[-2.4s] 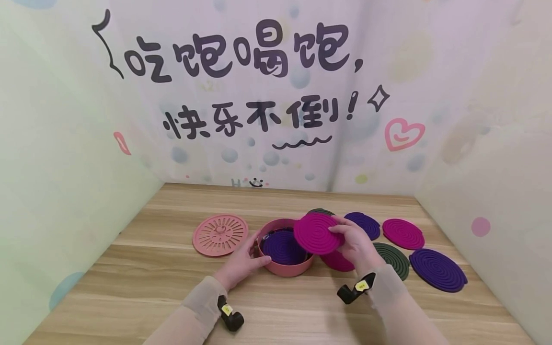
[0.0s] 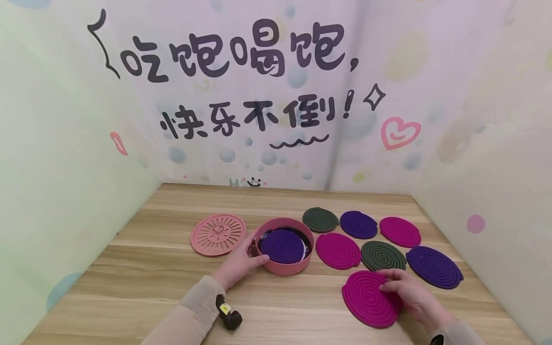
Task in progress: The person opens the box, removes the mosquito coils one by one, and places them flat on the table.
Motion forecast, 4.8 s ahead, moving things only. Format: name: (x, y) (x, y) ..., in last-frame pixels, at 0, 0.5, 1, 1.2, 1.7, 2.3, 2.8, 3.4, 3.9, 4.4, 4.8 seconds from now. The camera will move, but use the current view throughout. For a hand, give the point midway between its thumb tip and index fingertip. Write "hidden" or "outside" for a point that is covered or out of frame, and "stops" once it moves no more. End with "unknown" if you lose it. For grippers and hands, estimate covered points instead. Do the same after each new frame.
right hand: (376, 282) (377, 280) (379, 279) (378, 278) (378, 279) (377, 261) (343, 229) (305, 214) (292, 223) (289, 227) (289, 227)

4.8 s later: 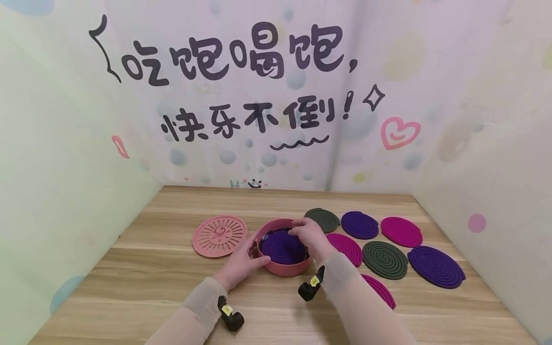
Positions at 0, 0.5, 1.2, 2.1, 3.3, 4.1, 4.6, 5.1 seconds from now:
dark purple mosquito coil: (284, 247) (284, 246) (284, 245) (283, 244) (283, 243) (282, 243) (283, 243) (286, 236)

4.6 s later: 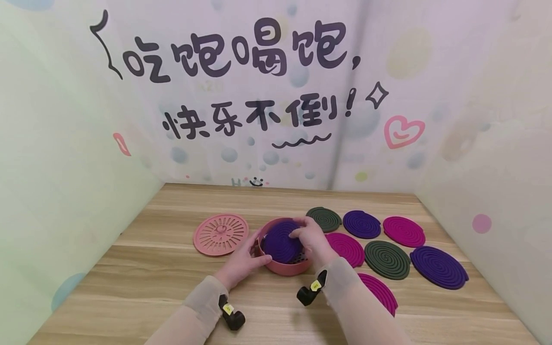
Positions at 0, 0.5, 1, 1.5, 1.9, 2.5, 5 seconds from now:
dark purple mosquito coil: (285, 241) (288, 235) (298, 233) (324, 234) (345, 239) (375, 254) (429, 309)
right hand: (291, 228) (297, 223) (308, 221) (332, 223) (352, 227) (384, 241) (435, 288)

